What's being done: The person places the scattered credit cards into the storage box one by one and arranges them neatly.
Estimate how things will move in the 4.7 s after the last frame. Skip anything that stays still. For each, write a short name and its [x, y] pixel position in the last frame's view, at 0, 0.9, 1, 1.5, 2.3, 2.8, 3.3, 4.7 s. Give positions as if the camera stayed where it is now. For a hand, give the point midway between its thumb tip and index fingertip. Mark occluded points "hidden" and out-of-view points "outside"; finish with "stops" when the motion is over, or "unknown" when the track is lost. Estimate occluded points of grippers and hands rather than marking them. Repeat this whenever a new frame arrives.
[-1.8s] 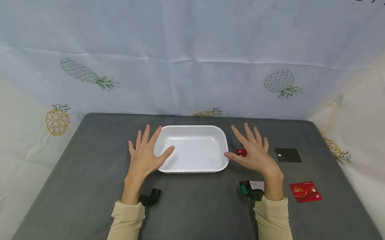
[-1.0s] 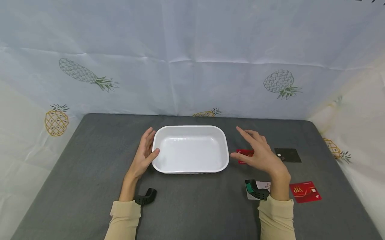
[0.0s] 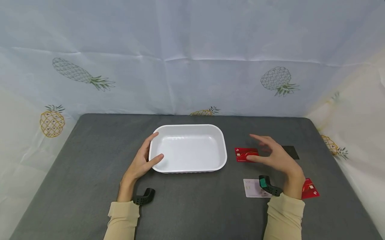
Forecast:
red VIP card: [247, 155] [247, 155] [247, 155] [247, 155] [247, 155] [246, 155] [248, 151] [241, 138]
right hand: [252, 148] [254, 157] [254, 158] [253, 158] [254, 157] [251, 156] [252, 154] [245, 141]

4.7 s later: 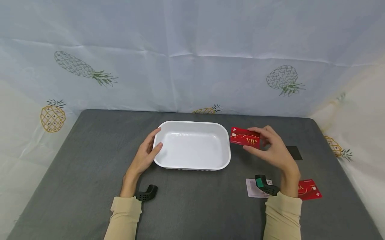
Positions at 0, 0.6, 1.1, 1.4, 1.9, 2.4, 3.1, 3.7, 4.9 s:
red VIP card: [245, 137] [226, 137] [213, 137] [207, 136] [195, 135] [185, 136] [178, 142] stops
right hand: [249, 140] [230, 139] [216, 139] [210, 137] [197, 137] [186, 139] [179, 143] stops

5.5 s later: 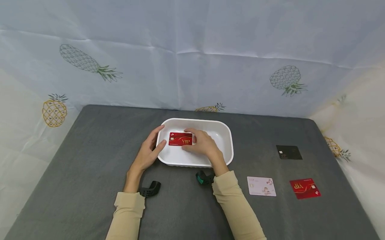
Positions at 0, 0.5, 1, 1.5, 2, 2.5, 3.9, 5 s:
right hand: [183, 140] [183, 141] [186, 145] [193, 149] [198, 154] [206, 161] [258, 183] [271, 187]

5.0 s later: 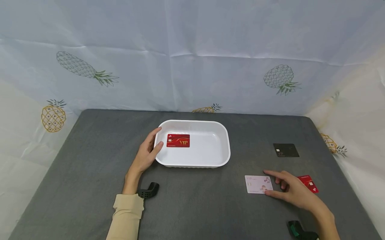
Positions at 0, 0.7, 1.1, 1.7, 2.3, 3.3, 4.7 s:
pale pink card: [259, 185] [260, 186] [260, 187] [260, 187] [260, 188] [252, 168] [221, 143]
right hand: [268, 186] [267, 188] [268, 189] [266, 189] [266, 192] [258, 173] [227, 146]

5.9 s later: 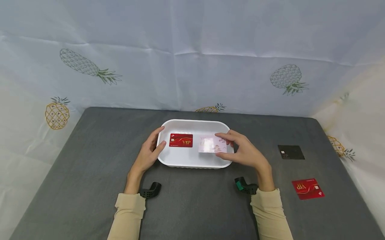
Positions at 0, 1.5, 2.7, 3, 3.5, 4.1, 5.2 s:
right hand: [217, 147] [210, 144] [210, 141] [210, 140] [207, 140] [223, 135] [259, 137]

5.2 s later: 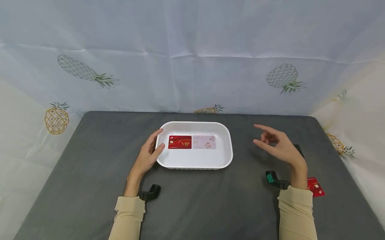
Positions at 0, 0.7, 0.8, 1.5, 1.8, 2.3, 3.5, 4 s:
black card: [298, 149] [298, 149] [298, 149] [298, 149] [298, 149] [290, 153] stops
right hand: [256, 137] [283, 140] [286, 141] [294, 151] stops

